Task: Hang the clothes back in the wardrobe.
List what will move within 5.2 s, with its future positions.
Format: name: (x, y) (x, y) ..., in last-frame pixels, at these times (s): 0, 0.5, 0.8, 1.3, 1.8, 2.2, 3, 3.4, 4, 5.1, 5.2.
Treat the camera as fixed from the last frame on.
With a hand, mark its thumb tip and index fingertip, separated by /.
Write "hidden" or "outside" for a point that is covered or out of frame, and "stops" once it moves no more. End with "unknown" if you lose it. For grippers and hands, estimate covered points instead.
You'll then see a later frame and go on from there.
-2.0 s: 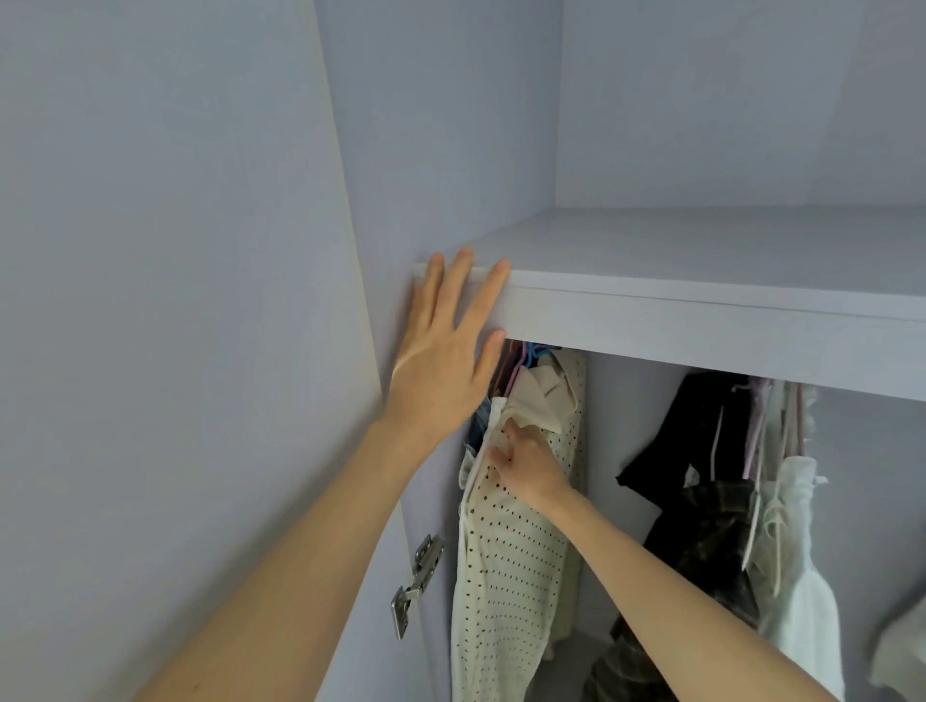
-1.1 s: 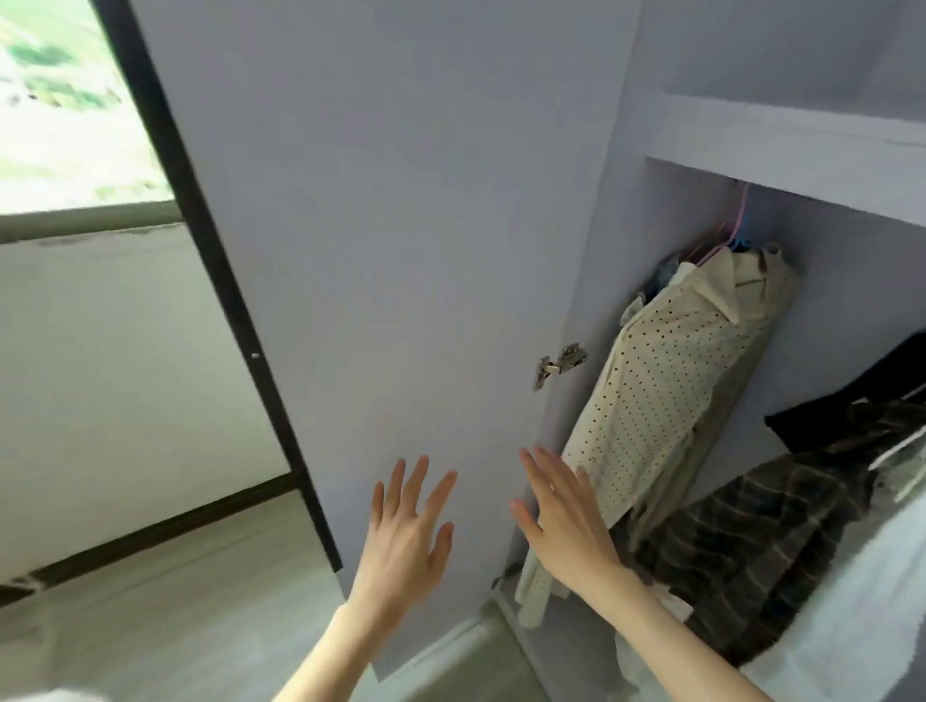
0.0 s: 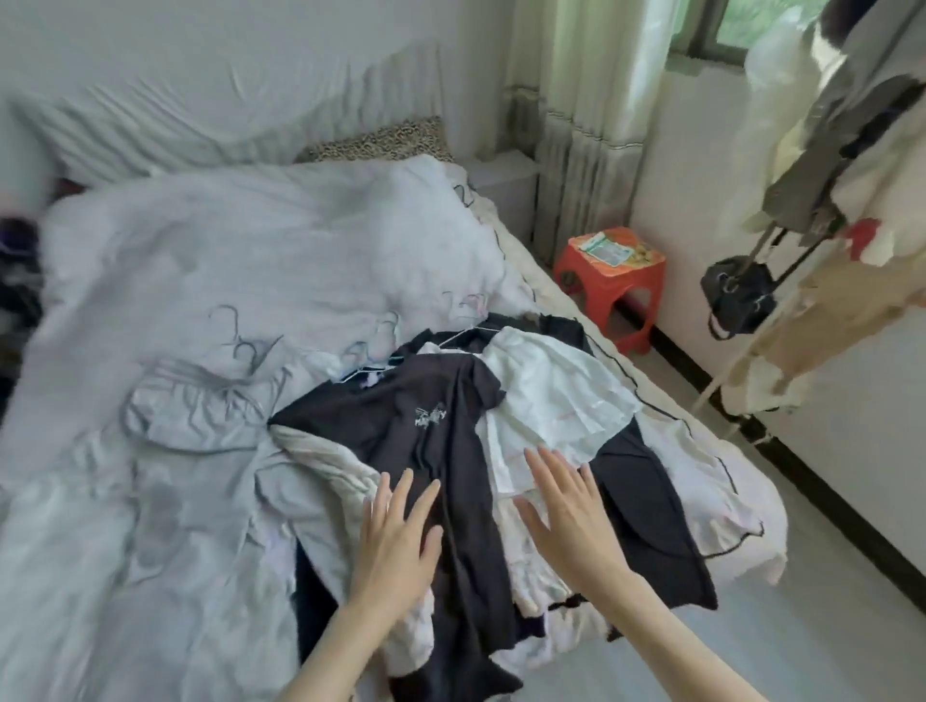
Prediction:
beige drawstring trousers on hanger: (203, 485) (203, 485) (203, 485) (203, 485) (208, 413) (185, 406) (59, 383) outside (29, 270) hidden hidden
left hand: (436, 529)/(436, 492) (282, 548)/(276, 522) (226, 531)/(229, 514) (222, 445)/(222, 433) (233, 450)/(227, 435) (204, 439)/(211, 429) outside outside (146, 130)/(124, 147) unknown
right hand: (516, 495)/(526, 453) (357, 469)/(353, 428) (301, 453)/(301, 424) (283, 378)/(296, 364) (281, 349)/(291, 355) (260, 346)/(268, 348) (148, 290)/(163, 291) (75, 205)/(109, 215) (434, 165)/(484, 188) unknown

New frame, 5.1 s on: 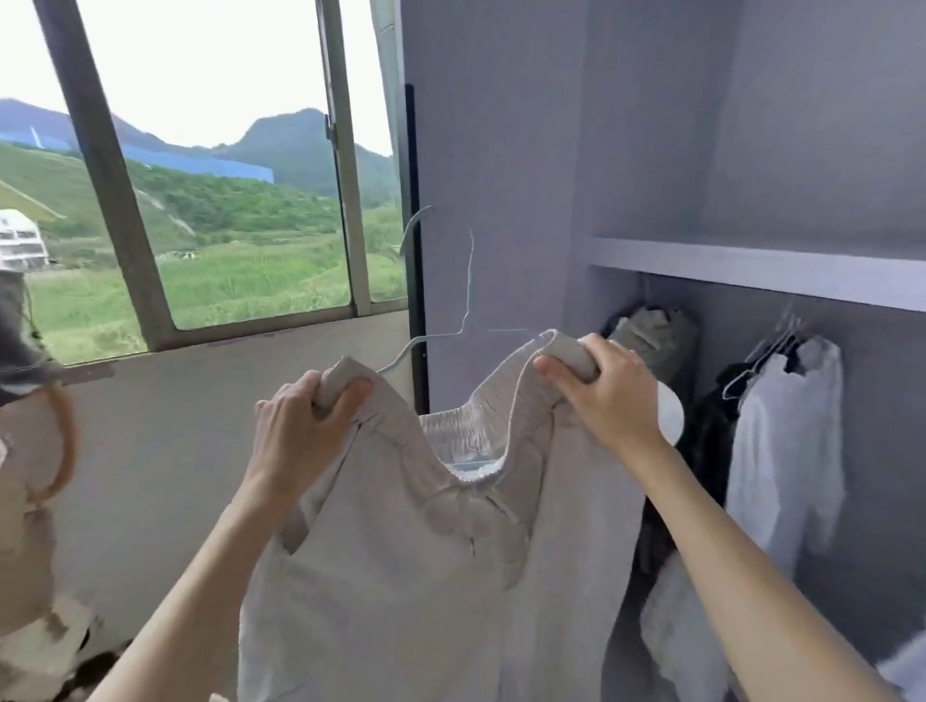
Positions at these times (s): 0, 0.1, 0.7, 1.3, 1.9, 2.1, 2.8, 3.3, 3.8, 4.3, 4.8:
beige drawstring trousers on hanger: (449, 557) (476, 550) (563, 536) (657, 488) (636, 408) (625, 400) (631, 398) (620, 391) stops
left hand: (362, 376)/(327, 414) (401, 383)/(366, 417) (515, 405)/(500, 409) (574, 375)/(574, 360) (618, 283)/(619, 261) (624, 270)/(630, 241) (624, 257)/(629, 236) (624, 260)/(626, 235) (584, 353)/(590, 325) (470, 469)/(457, 446) outside
right hand: (541, 356)/(576, 372) (573, 375)/(603, 386) (658, 442)/(694, 466) (674, 405)/(672, 423) (657, 346)/(651, 355) (647, 330)/(648, 338) (643, 326)/(654, 334) (617, 328)/(631, 336) (614, 357)/(622, 337) (496, 451)/(494, 422) outside/(160, 655)

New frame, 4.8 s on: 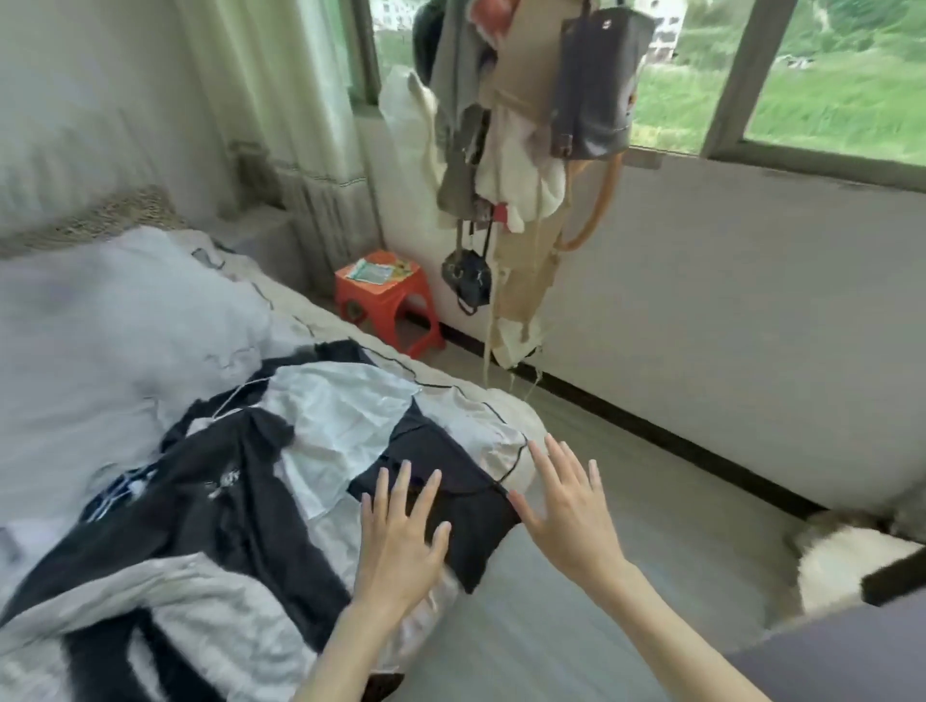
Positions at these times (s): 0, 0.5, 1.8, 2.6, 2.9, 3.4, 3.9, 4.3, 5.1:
black T-shirt on blue hanger: (203, 521) (203, 521) (206, 530) (172, 462) (226, 415) (483, 382) (807, 467) outside hidden
left hand: (444, 518)/(434, 467) (188, 591)/(180, 567) (102, 583)/(96, 568) (52, 444)/(50, 428) (122, 333)/(138, 345) (435, 245)/(435, 236) (762, 282)/(777, 279) outside outside
right hand: (507, 484)/(527, 428) (249, 500)/(263, 457) (167, 450)/(184, 440) (206, 359)/(218, 363) (292, 299)/(302, 301) (675, 282)/(668, 278) outside unknown

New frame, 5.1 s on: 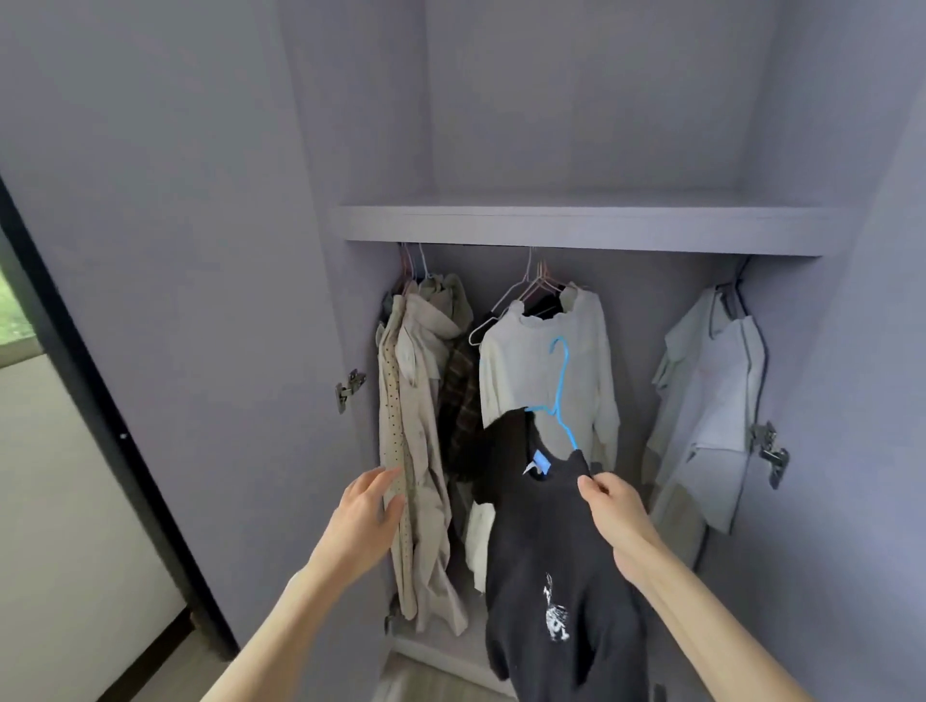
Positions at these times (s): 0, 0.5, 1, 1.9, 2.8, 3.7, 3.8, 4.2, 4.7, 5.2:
black T-shirt on blue hanger: (557, 572) (629, 496) (645, 380) (679, 380) (654, 353) stops
white ruffled garment on hanger: (543, 376) (543, 376) (543, 376) (562, 367) (529, 369) (540, 429) stops
left hand: (400, 487)/(399, 455) (486, 414)/(483, 390) (508, 344)/(497, 313) (533, 354)/(526, 337) (510, 348)/(510, 331) (328, 606)/(295, 589) outside/(232, 699) unknown
right hand: (584, 477)/(586, 500) (653, 408)/(646, 423) (689, 330)/(682, 343) (733, 335)/(743, 326) (518, 325)/(526, 314) (368, 530)/(353, 508) (324, 605)/(299, 567) outside unknown

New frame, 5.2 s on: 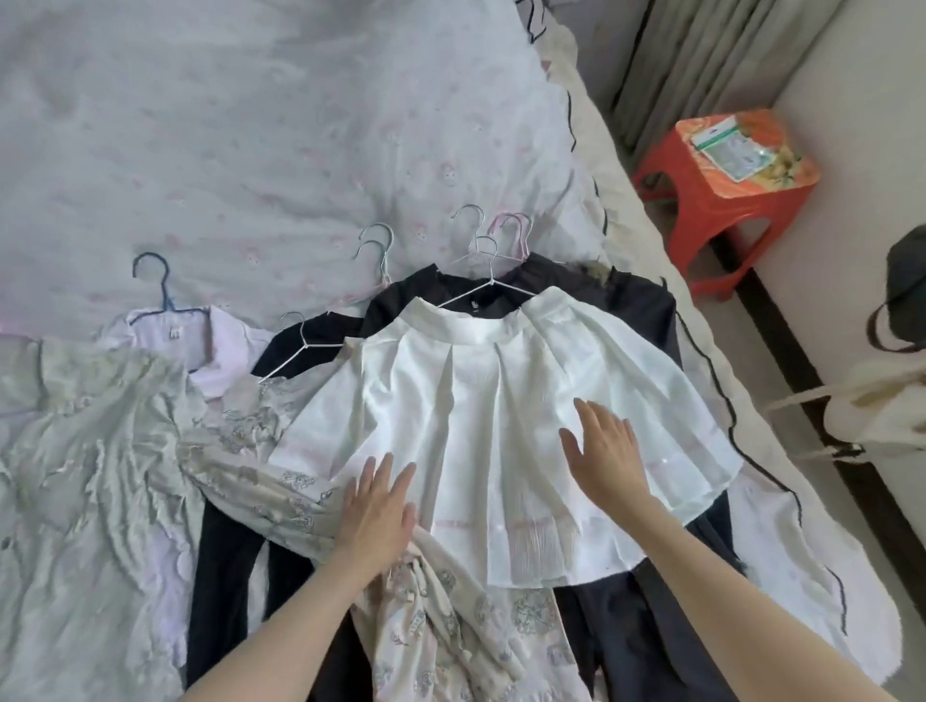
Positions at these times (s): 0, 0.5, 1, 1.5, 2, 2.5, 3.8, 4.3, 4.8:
white pleated skirt on hanger: (499, 434) (493, 422) (496, 442) (551, 524) outside hidden hidden hidden hidden
left hand: (411, 493)/(412, 450) (395, 342)/(387, 316) (416, 350)/(403, 345) (487, 384)/(488, 379) unknown
right hand: (566, 428)/(581, 398) (558, 303)/(570, 306) (587, 343)/(600, 359) (822, 519)/(851, 540) unknown

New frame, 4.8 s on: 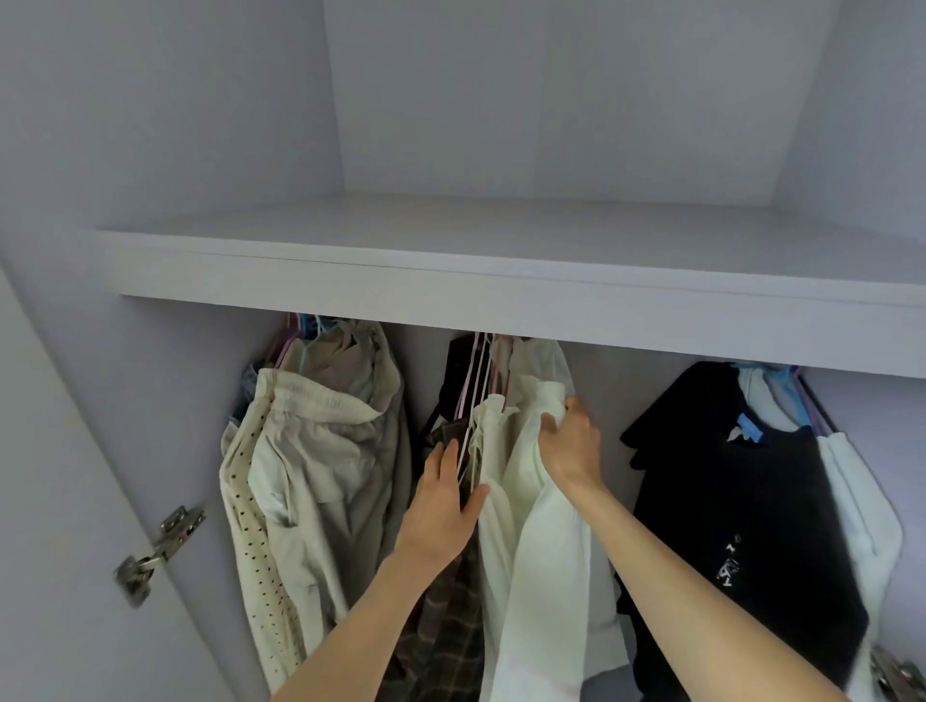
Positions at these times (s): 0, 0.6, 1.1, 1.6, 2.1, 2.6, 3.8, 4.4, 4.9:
white pleated skirt on hanger: (547, 550) (505, 538) (493, 546) (492, 571) hidden hidden hidden hidden hidden
left hand: (485, 477)/(450, 431) (467, 482)/(467, 435) (442, 557)/(442, 496) outside unknown
right hand: (552, 413)/(559, 409) (484, 432)/(497, 398) (470, 514)/(488, 468) outside unknown

